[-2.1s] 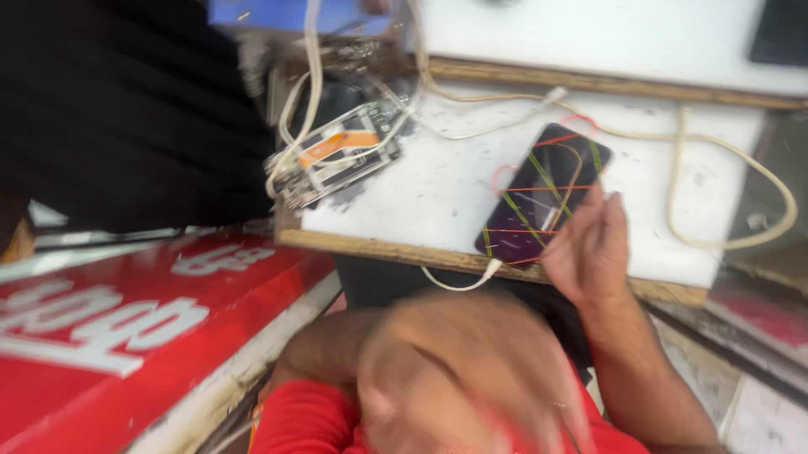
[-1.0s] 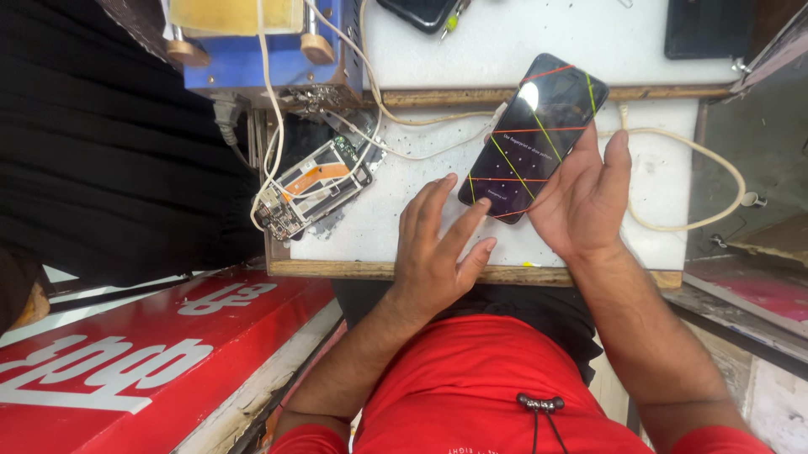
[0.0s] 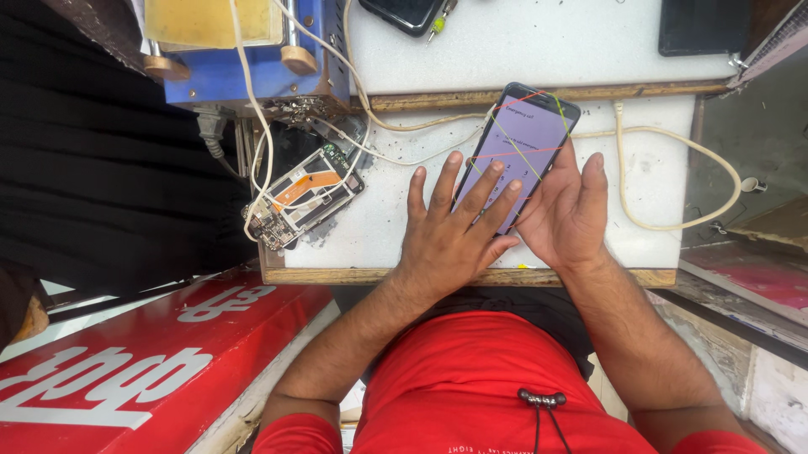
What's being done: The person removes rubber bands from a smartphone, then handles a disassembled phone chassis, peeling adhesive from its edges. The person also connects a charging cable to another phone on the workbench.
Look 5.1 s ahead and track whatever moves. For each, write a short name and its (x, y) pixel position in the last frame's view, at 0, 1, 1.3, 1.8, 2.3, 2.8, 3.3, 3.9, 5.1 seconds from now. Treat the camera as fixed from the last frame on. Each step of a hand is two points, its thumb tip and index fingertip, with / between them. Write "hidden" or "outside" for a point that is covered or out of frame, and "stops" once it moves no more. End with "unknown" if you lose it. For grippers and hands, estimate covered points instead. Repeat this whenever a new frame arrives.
blue smartphone wrapped in rubber bands: (518, 159) (516, 158) (520, 159) (516, 159) (516, 169) (486, 196) (491, 207) (484, 201) (476, 227)
white phone charging cable: hidden hidden hidden hidden hidden (408, 290) (403, 291) (398, 293) (434, 331)
left hand: (517, 242)/(514, 185) (508, 255)/(501, 203) (498, 264)/(496, 231) (511, 242)/(466, 179) (504, 250)/(460, 187) (428, 228)/(474, 212) (458, 256)/(469, 214) (420, 234)/(466, 222) (469, 273)/(480, 204)
right hand: (604, 153)/(537, 117) (606, 151)/(537, 114) (609, 151)/(538, 115) (566, 172)/(524, 122) (564, 175)/(528, 124) (553, 190)/(541, 147) (551, 185)/(558, 137) (575, 193)/(579, 141) (514, 209)/(522, 206)

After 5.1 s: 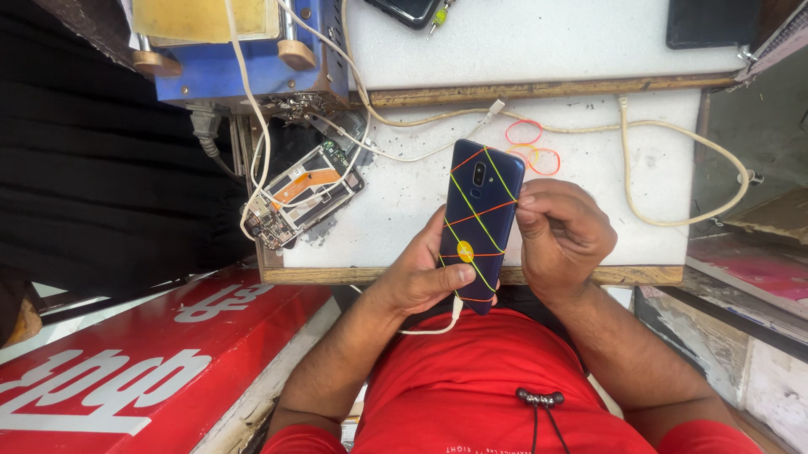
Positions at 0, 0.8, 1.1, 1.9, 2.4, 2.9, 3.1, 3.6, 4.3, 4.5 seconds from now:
blue smartphone wrapped in rubber bands: (478, 224) (493, 227) (487, 226) (374, 189) (411, 253) (440, 255) (362, 212) (418, 187) (471, 233) (448, 221)
pink rubber band: (465, 191) (465, 191) (465, 191) (465, 191) (473, 217) (541, 189) (566, 179) (561, 190) (552, 213) (462, 217)
white phone charging cable: (436, 330) (446, 329) (447, 324) (399, 295) (391, 348) (402, 352) (379, 324) (443, 278) hidden hidden
left hand: (471, 271)/(482, 200) (483, 277)/(489, 206) (483, 275)/(488, 209) (378, 228)/(368, 166) (413, 251)/(423, 204) (422, 249)/(447, 210) (364, 203)/(382, 161) (417, 177)/(412, 143) (470, 244)/(452, 200) (453, 225)/(428, 179)
right hand: (517, 206)/(526, 203) (533, 215)/(538, 210) (534, 219)/(538, 213) (481, 208)/(478, 194) (492, 205)/(486, 213) (518, 226)/(509, 234) (782, 173)/(749, 170) (459, 265)/(463, 261) (501, 262)/(526, 184) (460, 274)/(463, 205)

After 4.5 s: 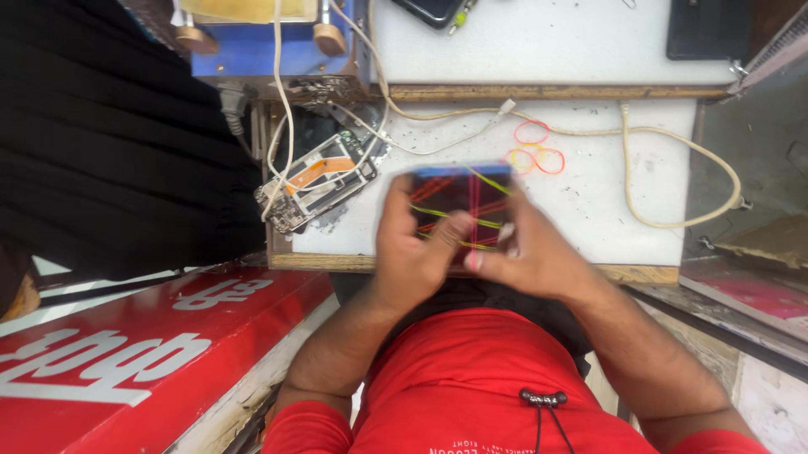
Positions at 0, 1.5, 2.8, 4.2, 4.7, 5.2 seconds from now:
blue smartphone wrapped in rubber bands: (461, 214) (520, 260) (459, 184) (474, 211) (473, 230) (477, 221)
pink rubber band: (473, 212) (518, 251) (451, 194) hidden hidden hidden
left hand: (469, 215)/(444, 172) (511, 264)/(512, 229) (436, 201)/(405, 150) (473, 226)/(464, 195) (460, 267)/(478, 227) (459, 267)/(486, 245)
right hand: (470, 266)/(473, 201) (578, 207)/(566, 211) (517, 201)/(528, 155) (486, 202)/(486, 176) (499, 224)/(493, 199) (516, 235)/(502, 208)

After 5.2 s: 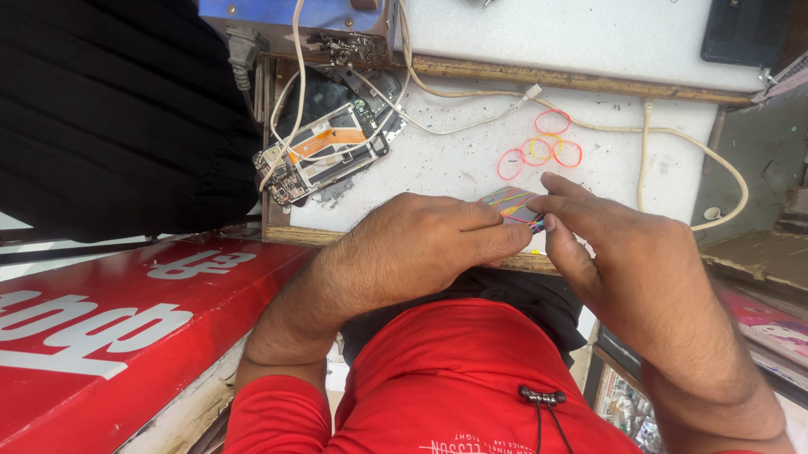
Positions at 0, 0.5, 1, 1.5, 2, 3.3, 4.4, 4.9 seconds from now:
blue smartphone wrapped in rubber bands: (515, 211) (506, 176) (530, 164) (542, 203) (542, 202) (511, 214) (501, 186) (507, 199)
left hand: (493, 256)/(525, 236) (487, 191)/(496, 151) (522, 199)/(515, 174) (522, 238)/(534, 216) (515, 235)/(524, 217) (526, 192)/(529, 176) (426, 165)/(436, 135) (430, 171)/(444, 145)
right hand: (553, 229)/(542, 199) (552, 176)/(534, 128) (525, 188)/(545, 171) (572, 197)/(583, 205) (572, 188)/(582, 196) (538, 208)/(535, 153) (592, 181)/(582, 150) (598, 185)/(586, 165)

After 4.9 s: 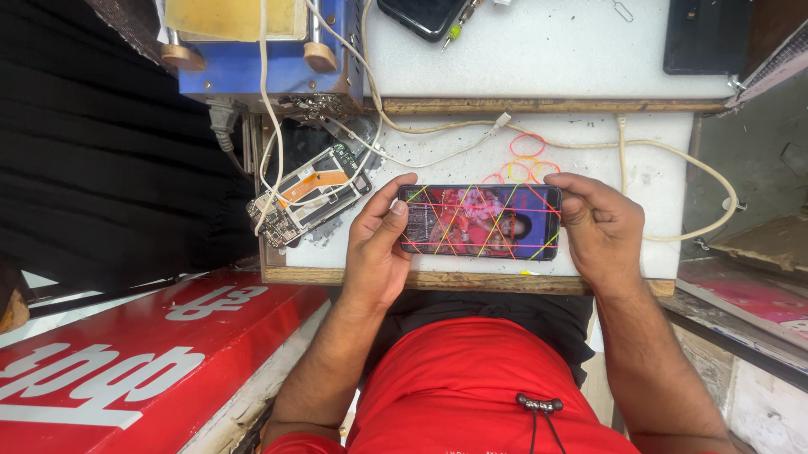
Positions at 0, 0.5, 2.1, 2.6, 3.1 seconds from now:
blue smartphone wrapped in rubber bands: (478, 222) (475, 228) outside outside hidden
pink rubber band: (478, 224) (476, 230) outside outside hidden
left hand: (400, 204)/(413, 177) (398, 208)/(411, 183) outside outside (182, 196)/(163, 149)

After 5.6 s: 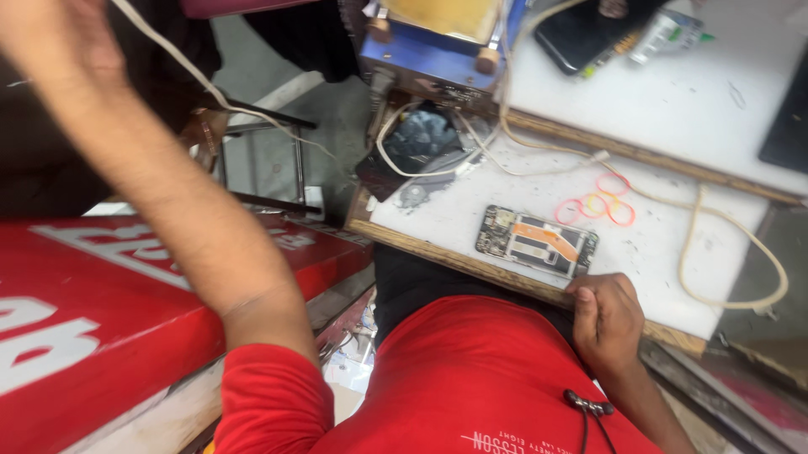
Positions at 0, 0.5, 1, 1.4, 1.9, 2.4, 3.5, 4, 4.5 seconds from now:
disassembled phone chassis with orange ribbon: (537, 243) (531, 238) (533, 238) (584, 229) (570, 245) (555, 254) (565, 276) (551, 254) (552, 254)
thin white USB cable: (520, 174) (520, 174) (520, 174) (520, 174) (520, 174) (520, 174) (520, 174) (551, 159) (309, 191)
right hand: (577, 283)/(573, 288) (526, 272)/(527, 238) (502, 263)/(505, 226) (634, 202)/(567, 181) (619, 237)/(554, 201) (577, 265)/(549, 219) (538, 291)/(545, 243) (512, 276)/(515, 238) (508, 273)/(513, 235)

